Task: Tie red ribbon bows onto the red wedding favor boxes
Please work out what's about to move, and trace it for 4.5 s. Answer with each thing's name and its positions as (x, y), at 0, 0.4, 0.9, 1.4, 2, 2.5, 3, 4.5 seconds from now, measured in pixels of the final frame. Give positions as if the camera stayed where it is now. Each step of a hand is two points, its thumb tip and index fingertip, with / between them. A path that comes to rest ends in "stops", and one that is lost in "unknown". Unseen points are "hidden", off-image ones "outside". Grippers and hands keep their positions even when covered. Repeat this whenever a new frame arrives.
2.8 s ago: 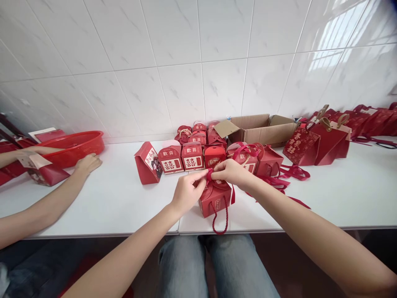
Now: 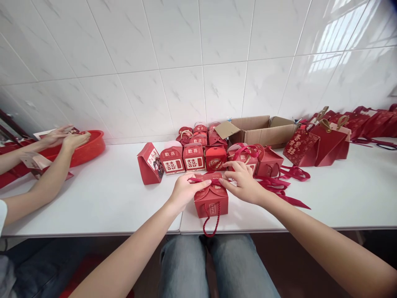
red favor box with ribbon bow and cord handle: (212, 197) (211, 198) (212, 197) (213, 200) (390, 197) (357, 172) stops
red favor box with cartoon bride and groom: (150, 164) (150, 164) (150, 164) (150, 164) (150, 164) (150, 164) (150, 164) (203, 165)
open cardboard box of ribbons: (258, 132) (258, 132) (258, 132) (258, 132) (258, 132) (258, 132) (258, 132) (254, 125)
left hand: (213, 181)/(205, 176) (212, 182)/(204, 177) (189, 177)/(188, 181) (190, 194)/(187, 187) (189, 192)/(185, 185) (170, 182)/(152, 174) (155, 173)/(143, 171) (204, 180)/(192, 174)
right hand: (220, 180)/(225, 187) (222, 183)/(228, 186) (229, 202)/(229, 170) (229, 219)/(226, 178) (383, 209)/outside (316, 213)/(323, 199) (321, 216)/(314, 207) (259, 134)/(259, 131)

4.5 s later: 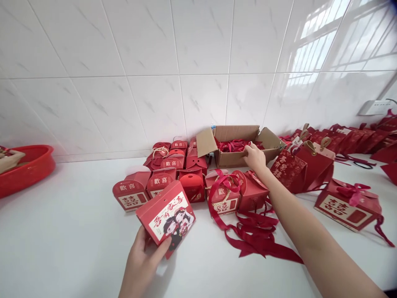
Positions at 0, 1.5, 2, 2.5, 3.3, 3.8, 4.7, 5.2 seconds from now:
red favor box with cartoon bride and groom: (166, 219) hidden (165, 217) (167, 217) (168, 217) (182, 217) (163, 235) (163, 235)
short red strap handle with gold fastener: hidden hidden hidden hidden hidden (256, 148) (138, 260) (144, 247)
open cardboard box of ribbons: (239, 147) (248, 146) (248, 146) (249, 146) (248, 146) (240, 154) stops
right hand: (245, 157)/(245, 152) (235, 161)/(235, 159) (237, 155)/(239, 152) (236, 157)/(237, 155) (242, 151)/(241, 150) (265, 151)/(266, 154) (180, 245)/(160, 260) (167, 257)/(149, 258)

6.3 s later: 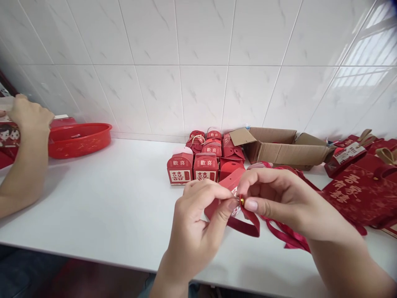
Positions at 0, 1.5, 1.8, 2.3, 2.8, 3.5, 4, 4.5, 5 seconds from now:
red favor box with cartoon bride and groom: (228, 195) (228, 195) (228, 195) (227, 202) (226, 203) (224, 200) (224, 196) (225, 196) (228, 241)
short red strap handle with gold fastener: (246, 222) (243, 185) (207, 182) (219, 183) (217, 182) (214, 181) (214, 176) (206, 190) (203, 192)
left hand: (232, 201)/(234, 211) (212, 179)/(212, 174) (213, 179)/(212, 179) (213, 180)/(213, 183) (214, 181)/(214, 185) (220, 184)/(215, 179) (215, 194)/(221, 187) (199, 186)/(196, 187) (185, 181)/(184, 182)
right hand: (245, 206)/(242, 200) (249, 189)/(248, 190) (265, 202)/(265, 205) (228, 185)/(228, 186) (228, 183)/(225, 187) (227, 178)/(225, 180) (228, 175)/(228, 175) (228, 176)/(226, 175) (221, 204)/(221, 203)

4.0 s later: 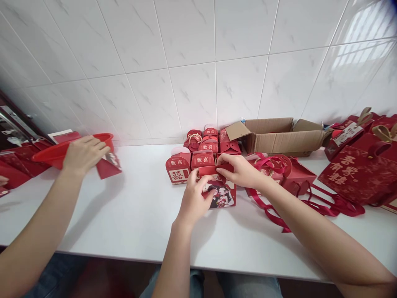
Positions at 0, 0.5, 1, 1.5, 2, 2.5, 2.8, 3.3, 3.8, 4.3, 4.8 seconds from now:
red favor box with cartoon bride and groom: (218, 189) (218, 189) (217, 227) (217, 224) (214, 220) (211, 213) (208, 208) (203, 195) (203, 194) (204, 195) (206, 198)
short red strap handle with gold fastener: (208, 171) (200, 185) (194, 187) (203, 187) (205, 190) (208, 190) (208, 191) (211, 204) stops
left hand: (211, 188)/(216, 181) (193, 182)/(191, 183) (175, 178)/(174, 179) (195, 184)/(194, 173) (212, 193)/(214, 185) (211, 189)/(214, 181) (211, 189)/(216, 181) (213, 200)/(216, 188) (213, 206)/(217, 191) (212, 197)/(218, 189) (213, 199)/(215, 192)
right hand: (220, 169)/(220, 169) (221, 170)/(219, 169) (213, 196)/(213, 195) (219, 198)/(218, 197) (219, 196)/(217, 196) (220, 195)/(221, 196) (222, 194)/(223, 200) (230, 194)/(227, 210) (235, 196)/(229, 216) (233, 198)/(231, 217) (234, 199)/(227, 217)

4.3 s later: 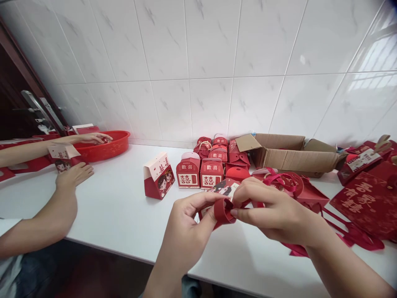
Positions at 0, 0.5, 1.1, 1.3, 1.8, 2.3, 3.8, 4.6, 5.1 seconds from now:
red favor box with cartoon bride and groom: (220, 201) (222, 204) (221, 208) (222, 207) (221, 206) (222, 203) (228, 214) (223, 207) (225, 216)
short red strap handle with gold fastener: (224, 211) (225, 212) (226, 215) (227, 215) (227, 214) (225, 208) (228, 199) (234, 203) (235, 195)
left hand: (227, 204)/(232, 197) (229, 205)/(231, 199) (228, 211)/(233, 199) (227, 210)/(231, 192) (229, 209)/(234, 197) (228, 203)/(232, 197) (225, 200)/(228, 197) (221, 200)/(224, 202) (222, 198)/(211, 189)
right hand: (247, 208)/(244, 227) (249, 209)/(241, 225) (245, 208)/(238, 223) (246, 206)/(241, 221) (245, 204)/(237, 218) (244, 203)/(238, 220) (237, 199)/(234, 188) (242, 201)/(228, 204) (234, 198)/(231, 201)

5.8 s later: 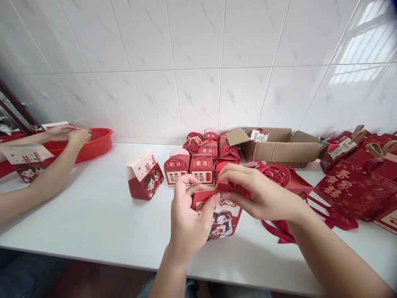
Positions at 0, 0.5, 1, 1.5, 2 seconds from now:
red favor box with cartoon bride and groom: (219, 214) (221, 221) (219, 216) (215, 200) (207, 197)
short red strap handle with gold fastener: (222, 187) (219, 190) (220, 187) (226, 184) (233, 249)
left hand: (216, 192)/(199, 186) (216, 190)/(198, 189) (216, 192)/(199, 190) (217, 189)/(198, 180) (202, 211)/(210, 215)
right hand: (224, 193)/(224, 194) (226, 189)/(216, 193) (224, 187)/(219, 189) (235, 181)/(220, 184) (233, 215)/(224, 214)

